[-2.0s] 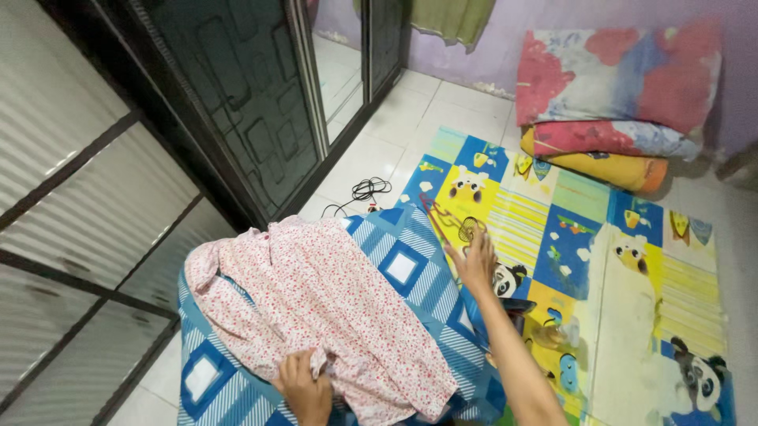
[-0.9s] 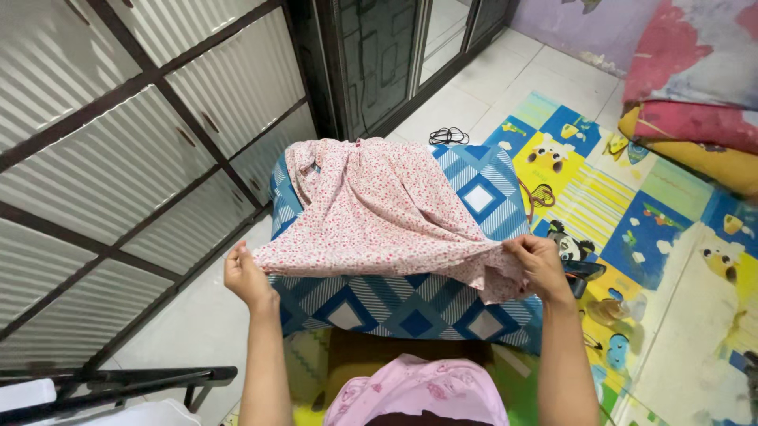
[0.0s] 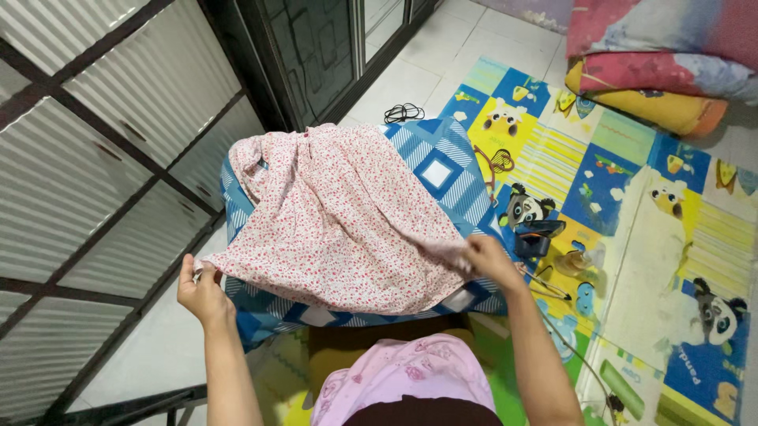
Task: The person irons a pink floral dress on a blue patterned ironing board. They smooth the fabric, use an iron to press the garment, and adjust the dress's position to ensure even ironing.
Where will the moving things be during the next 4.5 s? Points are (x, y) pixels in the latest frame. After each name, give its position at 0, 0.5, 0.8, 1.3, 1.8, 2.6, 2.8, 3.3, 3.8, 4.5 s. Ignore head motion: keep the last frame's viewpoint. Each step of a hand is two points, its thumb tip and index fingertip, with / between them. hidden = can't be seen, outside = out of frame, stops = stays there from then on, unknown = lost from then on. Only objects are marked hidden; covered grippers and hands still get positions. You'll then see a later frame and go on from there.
pink floral dress: (338, 225) (341, 224) (338, 223) (349, 214) (342, 200) (367, 264) (377, 215) outside (365, 188) (374, 201)
left hand: (208, 262)/(190, 254) (208, 260)/(187, 249) (205, 253)/(186, 244) (204, 242)/(199, 229) (177, 244)/(142, 215) (20, 285)/outside (163, 128)/(167, 116) outside (115, 243)/(112, 237) (302, 182)/(314, 180)
right hand: (461, 250)/(465, 256) (465, 288)/(453, 270) (452, 283)/(449, 275) (505, 229)/(505, 224) (552, 215)/(556, 214) (580, 217)/(575, 217) (523, 138)/(513, 141) outside (660, 189)/(644, 188) (439, 205)/(448, 188)

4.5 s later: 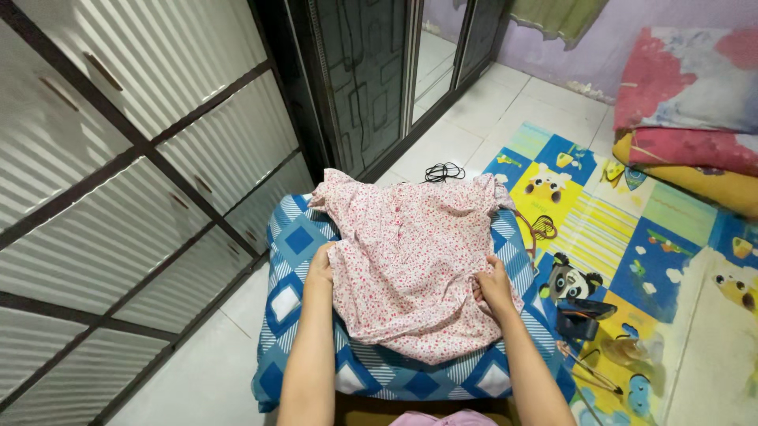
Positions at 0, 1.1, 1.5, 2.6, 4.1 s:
pink floral dress: (411, 263) (413, 108) (404, 233) (396, 255) (390, 268)
left hand: (344, 239)/(355, 238) (112, 64)/(112, 46) (184, 311)/(198, 313) (296, 174)/(300, 178) (489, 211)/(494, 211)
right hand: (477, 273)/(487, 255) outside/(752, 39) (669, 282)/(655, 282) (497, 168)/(492, 176) (517, 301)/(519, 314)

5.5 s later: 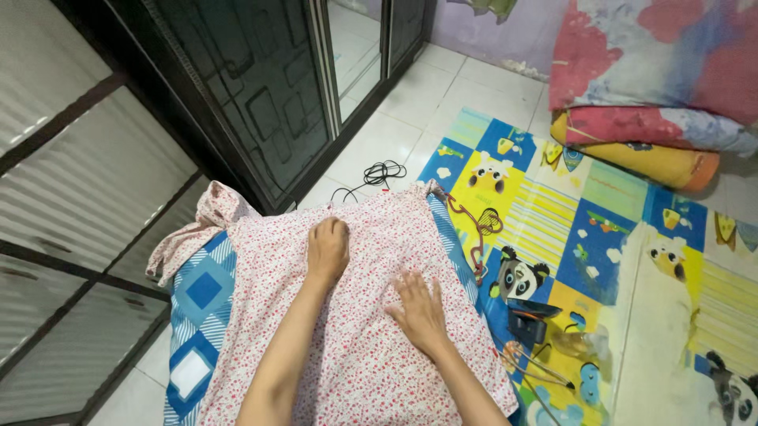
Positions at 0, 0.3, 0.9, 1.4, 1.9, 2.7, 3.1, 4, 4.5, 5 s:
pink floral dress: (349, 314) (353, 302) (355, 318) (351, 316) (349, 304) (334, 325) (332, 334) (328, 317) stops
clothes iron: (529, 321) (529, 321) (529, 321) (529, 321) (529, 321) (529, 321) (529, 321) (529, 309) (501, 273) (409, 256)
left hand: (347, 232)/(345, 223) (327, 218)/(324, 215) (355, 266)/(339, 245) (243, 225)/(234, 231) (223, 228)/(211, 236) (227, 291)/(219, 299) (216, 341)/(208, 349) (404, 353)/(383, 313) (374, 290)/(353, 266) (364, 286)/(337, 264)
right hand: (387, 308)/(395, 277) (403, 278)/(420, 252) (370, 275)/(372, 245) (296, 286)/(298, 250) (286, 279)/(294, 246) (408, 275)/(425, 250) (440, 338)/(456, 310) (525, 304)/(531, 309) (501, 275)/(525, 274) (402, 238)/(420, 236)

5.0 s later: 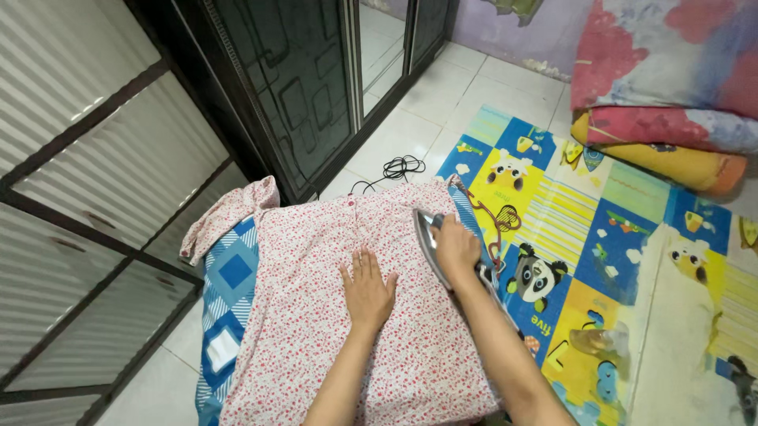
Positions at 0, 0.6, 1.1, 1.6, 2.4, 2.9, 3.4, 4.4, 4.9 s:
pink floral dress: (349, 308) (349, 308) (349, 308) (349, 308) (349, 308) (349, 308) (349, 308) (384, 311) (383, 295)
clothes iron: (438, 246) (463, 262) (458, 235) (446, 216) (402, 204) (395, 255) (385, 263) (359, 296) (338, 251)
left hand: (395, 273)/(369, 251) (397, 271)/(369, 250) (396, 271)/(369, 249) (395, 272)/(368, 251) (391, 277)/(364, 255) (384, 303)/(358, 278) (383, 318)/(356, 291) (267, 220)/(258, 226) (261, 209)/(258, 219)
right hand: (432, 229)/(449, 227) (459, 241)/(479, 242) (456, 214)/(475, 214) (442, 197)/(461, 197) (394, 185)/(412, 180) (388, 239)/(405, 236) (377, 245)/(393, 241) (352, 291)/(370, 280) (331, 237)/(348, 233)

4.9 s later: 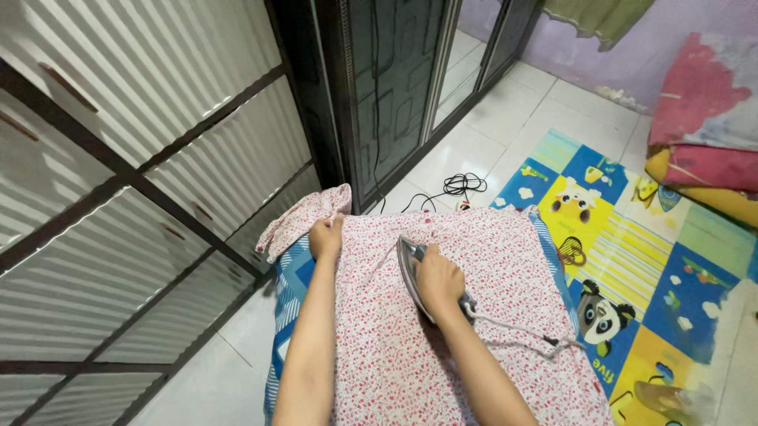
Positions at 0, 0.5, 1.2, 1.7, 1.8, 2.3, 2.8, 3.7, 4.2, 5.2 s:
pink floral dress: (450, 325) (444, 317) (438, 312) (447, 310) (449, 314) (446, 317) (446, 332) (450, 342) (453, 335) (448, 317)
clothes iron: (422, 277) (418, 297) (399, 291) (358, 242) (361, 254) (362, 278) (405, 315) (376, 300) (380, 317) (407, 281)
left hand: (339, 218)/(333, 226) (329, 217)/(327, 223) (324, 214)/(323, 222) (341, 274)/(336, 285) (338, 275)/(335, 285) (328, 277)/(330, 287) (330, 280)/(326, 294) (334, 314)/(324, 317) (316, 316)/(317, 319) (337, 219)/(330, 229)
right hand: (414, 261)/(432, 259) (411, 279)/(430, 276) (389, 280)/(409, 272) (344, 229)/(360, 219) (350, 240)/(366, 231) (351, 267)/(369, 258) (396, 301)/(415, 291) (363, 294)/(376, 278) (367, 316)/(379, 299) (397, 268)/(416, 261)

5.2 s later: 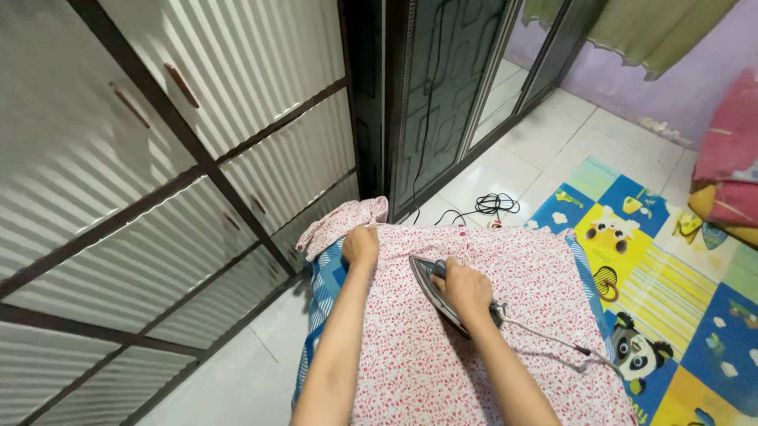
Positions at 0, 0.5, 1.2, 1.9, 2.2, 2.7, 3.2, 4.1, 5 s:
pink floral dress: (480, 331) (481, 320) (480, 327) (479, 331) (479, 337) (465, 359) stops
clothes iron: (442, 291) (408, 267) (404, 300) (401, 318) (375, 298) (522, 340) (501, 286) (550, 281) (575, 296)
left hand: (374, 228)/(366, 236) (363, 225)/(360, 233) (369, 295)/(362, 309) (360, 308)/(356, 322) (357, 322)/(352, 336) (394, 323)/(383, 302) (503, 365)/(477, 323) (509, 372)/(479, 330) (500, 380)/(470, 340)
right hand: (432, 278)/(452, 273) (398, 255)/(417, 248) (395, 287)/(410, 278) (392, 306)/(407, 296) (363, 285)/(376, 278) (510, 326)/(534, 321) (494, 269)/(514, 265) (545, 258)/(565, 252) (571, 274)/(594, 272)

